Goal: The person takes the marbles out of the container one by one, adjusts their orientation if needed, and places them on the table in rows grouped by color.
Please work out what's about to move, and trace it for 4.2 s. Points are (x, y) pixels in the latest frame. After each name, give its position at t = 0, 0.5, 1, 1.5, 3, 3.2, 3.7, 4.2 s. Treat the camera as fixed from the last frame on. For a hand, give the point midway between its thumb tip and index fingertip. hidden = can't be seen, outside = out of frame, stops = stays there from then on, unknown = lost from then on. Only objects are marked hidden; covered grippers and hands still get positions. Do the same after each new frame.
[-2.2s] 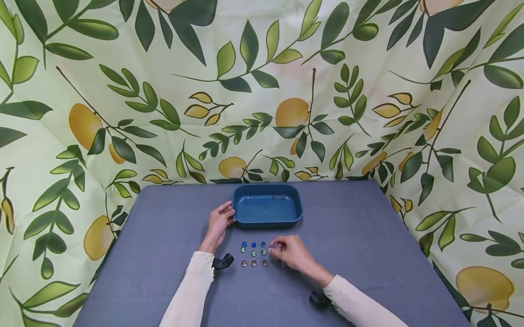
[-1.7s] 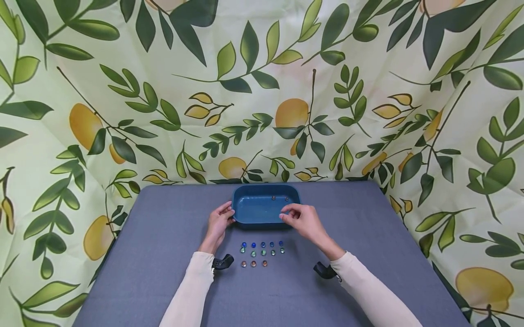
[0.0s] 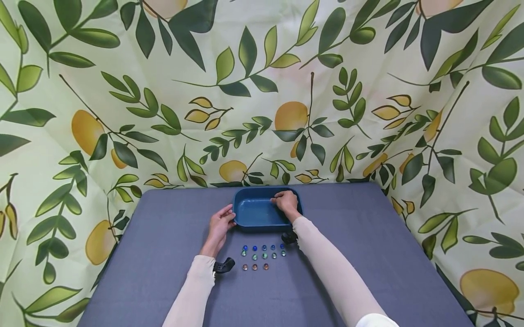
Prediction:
amber glass marble: (273, 202) (273, 203) (271, 200) (269, 195) (277, 248) (276, 256) (276, 266) (275, 266)
right hand: (275, 199) (276, 203) (273, 200) (271, 195) (280, 252) (279, 260) (277, 268) (277, 269)

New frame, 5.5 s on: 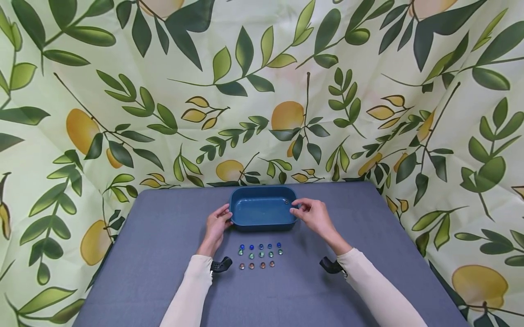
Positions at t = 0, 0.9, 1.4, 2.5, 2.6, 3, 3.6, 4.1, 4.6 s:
amber glass marble: (283, 200) (283, 200) (283, 200) (283, 200) (283, 200) (283, 200) (242, 203) (243, 202) (244, 196)
right hand: (294, 210) (291, 198) (280, 195) (253, 200) (251, 200) (246, 204) (241, 209) (239, 209) (242, 204)

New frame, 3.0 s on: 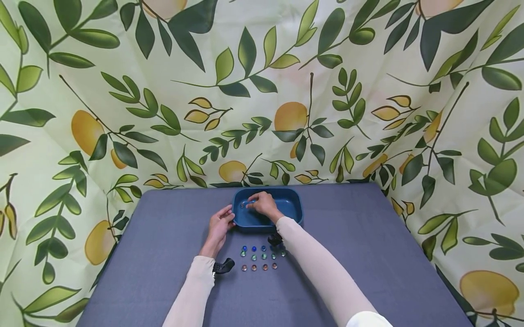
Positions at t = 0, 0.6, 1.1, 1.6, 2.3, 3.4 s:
amber glass marble: (245, 205) (243, 209) (241, 210) (243, 204) (262, 204) (283, 256)
right hand: (248, 205) (243, 210) (241, 210) (244, 205) (264, 204) (285, 259)

